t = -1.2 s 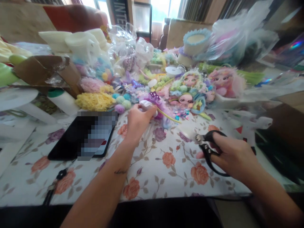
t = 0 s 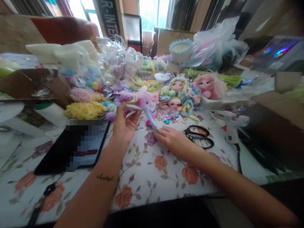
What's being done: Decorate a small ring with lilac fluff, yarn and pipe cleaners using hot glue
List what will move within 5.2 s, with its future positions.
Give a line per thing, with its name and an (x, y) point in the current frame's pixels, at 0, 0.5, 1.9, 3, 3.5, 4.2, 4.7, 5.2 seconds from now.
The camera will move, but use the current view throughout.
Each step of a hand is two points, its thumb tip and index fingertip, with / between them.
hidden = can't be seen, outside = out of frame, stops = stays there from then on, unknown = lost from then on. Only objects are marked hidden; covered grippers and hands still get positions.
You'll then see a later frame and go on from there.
ring decorated with lilac fluff, yarn and pipe cleaner: (138, 103) (141, 106) (148, 110) (156, 113) (159, 114) (162, 112) (165, 112) (161, 116)
left hand: (127, 100)/(129, 105) (132, 103)/(133, 106) (141, 108)/(138, 110) (154, 114)/(153, 116) (152, 111)/(151, 113) (147, 114)/(153, 113) (154, 115)/(158, 114) (154, 115)/(156, 115)
right hand: (161, 140)/(156, 140) (172, 121)/(169, 122) (165, 119)/(163, 120) (164, 122)/(159, 124) (166, 122)/(162, 125) (172, 122)/(166, 124) (173, 122)/(167, 122) (170, 124)/(163, 122)

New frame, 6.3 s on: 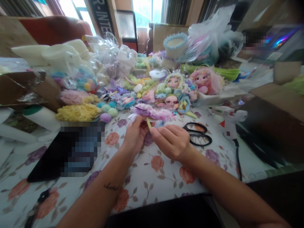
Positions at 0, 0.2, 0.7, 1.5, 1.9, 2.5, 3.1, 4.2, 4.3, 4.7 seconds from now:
white hot glue gun: (229, 118) (229, 118) (229, 118) (234, 124) (198, 115) (191, 96) (186, 134) (176, 130) stops
ring decorated with lilac fluff, yarn and pipe cleaner: (149, 115) (152, 116) (146, 110) (139, 108) (144, 110) (149, 115) (145, 109) (146, 117) stops
left hand: (147, 116)/(145, 118) (145, 114)/(144, 115) (136, 110)/(137, 110) (130, 110)/(131, 110) (134, 110)/(135, 111) (140, 113)/(143, 115) (136, 108)/(139, 110) (146, 111)/(147, 118) stops
right hand: (154, 133)/(150, 134) (158, 131)/(153, 130) (219, 113)/(214, 107) (216, 130)/(210, 126) (186, 119)/(181, 117) (181, 94)/(178, 98) (170, 142)/(166, 144) (165, 136)/(161, 148) (165, 136)/(161, 149) (167, 137)/(166, 151)

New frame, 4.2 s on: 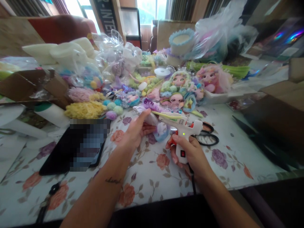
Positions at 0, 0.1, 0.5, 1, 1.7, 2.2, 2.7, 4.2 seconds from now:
white hot glue gun: (183, 128) (183, 128) (185, 130) (186, 131) (249, 128) (236, 118) (244, 117) (244, 117)
ring decorated with lilac fluff, yarn and pipe cleaner: (152, 115) (152, 115) (152, 114) (150, 113) (147, 110) (149, 112) (150, 111) (155, 113)
left hand: (151, 109)/(152, 116) (151, 109)/(152, 116) (151, 109)/(152, 116) (149, 107)/(150, 115) (141, 105)/(144, 111) (146, 107)/(148, 113) (150, 108)/(150, 114) (146, 109)/(151, 113)
right hand: (172, 134)/(167, 147) (172, 134)/(167, 147) (173, 135)/(172, 149) (175, 137)/(173, 151) (228, 129)/(223, 137) (233, 127)/(236, 130) (162, 116)/(165, 118) (164, 120)/(159, 124)

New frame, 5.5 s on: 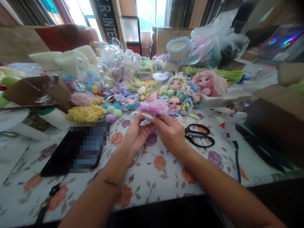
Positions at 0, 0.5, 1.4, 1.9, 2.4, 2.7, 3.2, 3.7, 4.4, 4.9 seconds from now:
ring decorated with lilac fluff, yarn and pipe cleaner: (151, 111) (152, 111) (143, 110) (138, 109) (155, 121) (148, 113) (143, 112) (148, 114) (146, 112) (146, 111)
left hand: (143, 111)/(147, 115) (150, 117)/(148, 117) (138, 113)/(138, 114) (135, 108)/(134, 112) (152, 119)/(156, 121) (140, 112)/(151, 115) (139, 115)/(145, 114) (147, 115)/(148, 118) (142, 114)/(148, 115) (141, 115)/(149, 114)
right hand: (157, 122)/(152, 118) (156, 122)/(151, 118) (156, 122)/(155, 118) (153, 121)/(158, 124) (139, 89)/(148, 90) (158, 90)/(157, 90) (154, 123)/(151, 121) (153, 119)/(153, 121) (156, 119)/(157, 125) (158, 117)/(160, 121)

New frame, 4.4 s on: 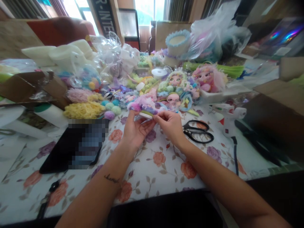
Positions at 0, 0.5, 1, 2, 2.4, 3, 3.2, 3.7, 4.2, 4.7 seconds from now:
ring decorated with lilac fluff, yarn and pipe cleaner: (144, 108) (145, 108) (144, 108) (143, 109) (144, 109) (145, 108) (146, 107) (148, 109) (149, 110) (151, 111)
left hand: (140, 110)/(146, 111) (140, 112)/(147, 111) (139, 111)/(145, 110) (140, 111)/(147, 113) (142, 110)/(144, 113) (143, 108)/(142, 113) (145, 110)/(144, 115) (149, 113)/(149, 115) stops
right hand: (154, 116)/(156, 121) (157, 113)/(159, 118) (155, 119)/(149, 119) (152, 117)/(148, 105) (152, 118)/(152, 117) (159, 117)/(157, 112) (150, 120)/(146, 119) (154, 116)/(153, 120) (153, 116)/(156, 121) (154, 116)/(157, 121)

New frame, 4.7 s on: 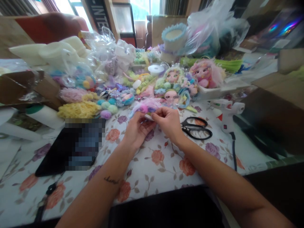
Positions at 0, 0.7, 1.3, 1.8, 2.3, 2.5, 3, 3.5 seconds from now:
ring decorated with lilac fluff, yarn and pipe cleaner: (148, 109) (148, 109) (147, 108) (147, 108) (141, 107) (142, 108) (141, 108) (144, 109)
left hand: (146, 114)/(146, 114) (147, 115)/(146, 115) (144, 106)/(147, 110) (149, 112)/(148, 112) (142, 108)/(140, 110) (143, 109)/(141, 112) (140, 108)/(144, 109) (139, 109)/(150, 113)
right hand: (151, 114)/(154, 119) (152, 115)/(155, 119) (153, 114)/(155, 119) (152, 114)/(155, 119) (149, 116)/(148, 118) (149, 116)/(148, 119) (161, 111)/(152, 112) (147, 131)/(142, 111)

